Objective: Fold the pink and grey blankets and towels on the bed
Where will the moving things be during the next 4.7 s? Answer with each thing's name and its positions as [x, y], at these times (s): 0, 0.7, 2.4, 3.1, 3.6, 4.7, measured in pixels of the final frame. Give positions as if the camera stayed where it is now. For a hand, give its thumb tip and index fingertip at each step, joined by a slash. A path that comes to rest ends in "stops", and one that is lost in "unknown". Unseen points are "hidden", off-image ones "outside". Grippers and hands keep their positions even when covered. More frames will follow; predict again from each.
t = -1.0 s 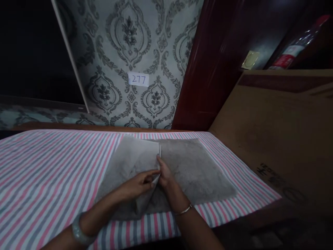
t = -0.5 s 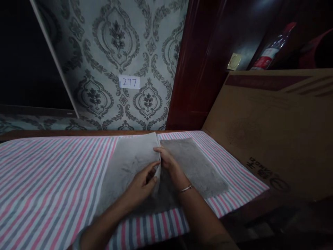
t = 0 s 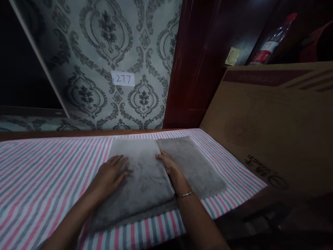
grey towel: [153, 177] [153, 178] [157, 178] [152, 169] [157, 177] [154, 173]
left hand: [127, 172]/[129, 160] [121, 177]/[124, 169] [130, 208]/[131, 194] [127, 213]/[131, 198] [122, 225]/[128, 200] [123, 222]/[129, 199]
right hand: [156, 158]/[151, 149] [159, 159]/[156, 148] [131, 160]/[126, 152] [131, 150]/[130, 145] [134, 152]/[134, 144] [160, 196]/[155, 177]

